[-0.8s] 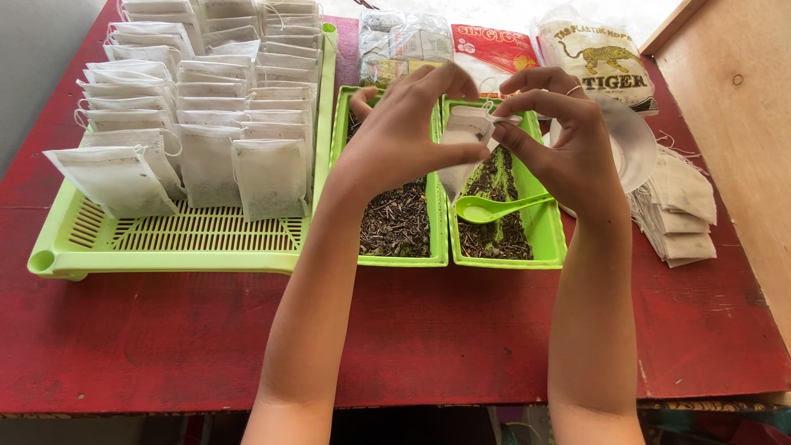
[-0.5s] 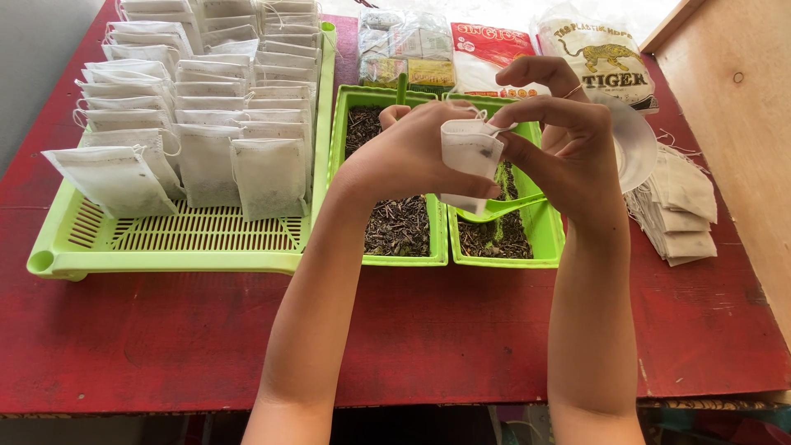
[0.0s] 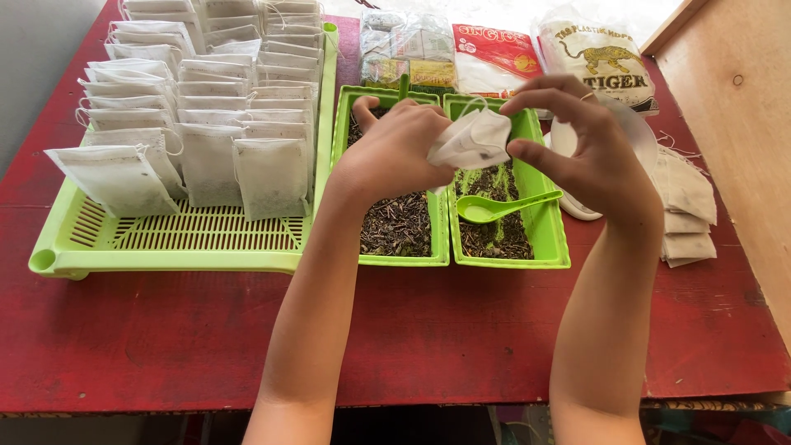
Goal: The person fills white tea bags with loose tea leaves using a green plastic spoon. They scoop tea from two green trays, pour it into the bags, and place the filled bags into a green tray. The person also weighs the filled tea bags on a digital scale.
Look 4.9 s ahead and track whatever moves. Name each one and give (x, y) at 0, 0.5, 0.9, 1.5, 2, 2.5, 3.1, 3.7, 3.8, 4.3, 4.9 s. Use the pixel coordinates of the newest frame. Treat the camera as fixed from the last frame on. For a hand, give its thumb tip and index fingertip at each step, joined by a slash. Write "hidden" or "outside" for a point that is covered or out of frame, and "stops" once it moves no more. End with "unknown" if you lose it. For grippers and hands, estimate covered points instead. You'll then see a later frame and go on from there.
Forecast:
white tea bag: (465, 145) (456, 135) (457, 137) (459, 139) (460, 142) (458, 143) (441, 173) (457, 173) (458, 166) (459, 143) (456, 143)
green plastic spoon: (499, 208) (497, 208) (500, 191) (481, 166) (494, 207) (506, 195) (539, 153) (531, 126) (530, 118) (551, 84) (494, 167)
left hand: (443, 169)/(440, 172) (430, 157)/(429, 149) (431, 156)/(432, 148) (435, 159)/(432, 149) (435, 161)/(433, 152) (433, 162)/(427, 159) (399, 180)/(406, 183) (450, 201)/(427, 189) (453, 191)/(426, 187) (455, 163)/(420, 167) (443, 164)/(419, 155)
right hand: (508, 145)/(506, 113) (520, 210)/(525, 202) (519, 185)/(533, 185) (495, 143)/(500, 139) (496, 187)/(503, 195) (516, 164)/(524, 175) (569, 112)/(567, 132) (566, 87)/(566, 103) (559, 89)/(569, 103) (602, 78)/(605, 81) (508, 141)/(516, 149)

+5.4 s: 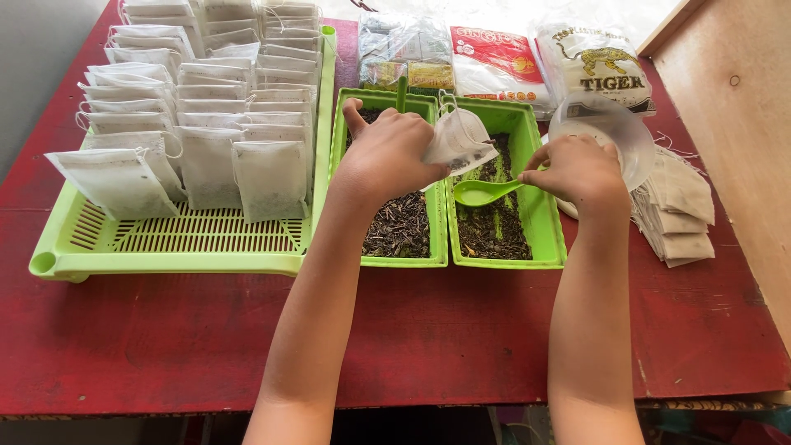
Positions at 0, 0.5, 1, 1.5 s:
white tea bag: (456, 146) (464, 131) (484, 142) (463, 158)
left hand: (442, 166)/(419, 157) (465, 154)/(430, 159) (460, 115)/(461, 121) (480, 129)/(479, 135)
right hand: (524, 175)/(528, 176) (494, 138)/(496, 128) (511, 114)/(515, 106) (479, 139)/(475, 129)

